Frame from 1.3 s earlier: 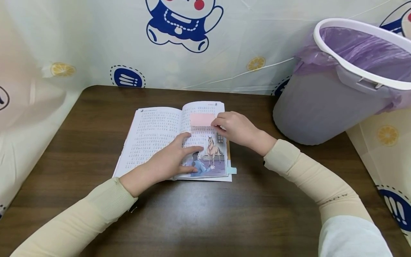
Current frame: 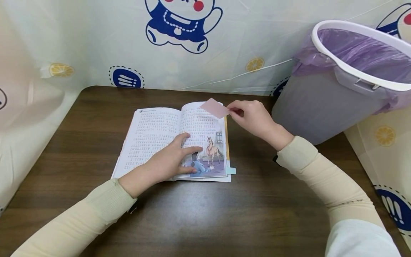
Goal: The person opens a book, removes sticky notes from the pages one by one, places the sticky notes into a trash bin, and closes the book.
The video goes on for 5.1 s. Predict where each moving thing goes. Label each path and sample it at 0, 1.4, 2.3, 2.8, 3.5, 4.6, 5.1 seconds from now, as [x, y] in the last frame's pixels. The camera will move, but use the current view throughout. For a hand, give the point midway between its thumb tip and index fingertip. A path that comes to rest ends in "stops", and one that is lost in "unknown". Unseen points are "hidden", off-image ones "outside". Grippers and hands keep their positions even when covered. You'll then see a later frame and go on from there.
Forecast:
pink square sticky note: [215, 109] [247, 85] [346, 18] hidden hidden hidden hidden
right hand: [222, 112] [261, 91] [357, 37] unknown

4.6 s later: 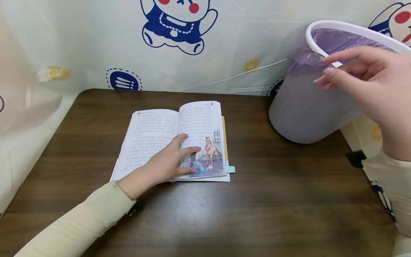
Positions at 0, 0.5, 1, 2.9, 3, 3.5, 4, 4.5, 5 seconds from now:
light blue sticky note strip: [231, 169] [231, 169] [231, 169] [215, 166] [215, 167] [219, 170] [218, 173] stops
left hand: [192, 161] [192, 161] [192, 161] [127, 128] [148, 137] [193, 168] unknown
right hand: [320, 67] [248, 112] [225, 160] [217, 168] [217, 169] [222, 172] [223, 173] [221, 174] [223, 177]

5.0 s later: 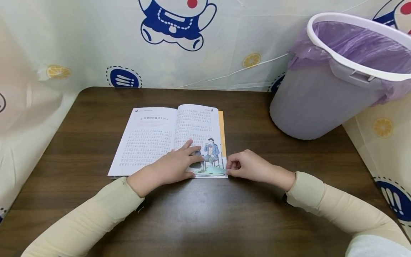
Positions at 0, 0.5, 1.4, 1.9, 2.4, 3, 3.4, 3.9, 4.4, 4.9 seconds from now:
light blue sticky note strip: [218, 171] [220, 174] [231, 146] [247, 119] [262, 94] [303, 51] [342, 33] [370, 34] hidden hidden
right hand: [222, 174] [226, 175] [235, 149] [254, 121] [273, 95] [317, 54] [358, 35] [385, 37] [379, 46] [376, 45]

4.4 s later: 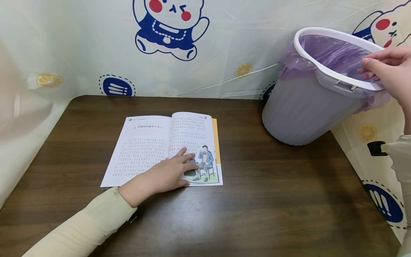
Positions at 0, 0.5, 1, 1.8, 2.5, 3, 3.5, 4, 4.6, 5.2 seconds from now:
paperback book with orange and white cover: [168, 149] [168, 149] [168, 149] [168, 149] [164, 146] [140, 148] [139, 152] [159, 152] [193, 147] [189, 146]
right hand: [359, 58] [356, 57] [338, 55] [228, 138] [196, 144] [151, 153] [138, 166] [160, 166] [205, 144] [198, 134]

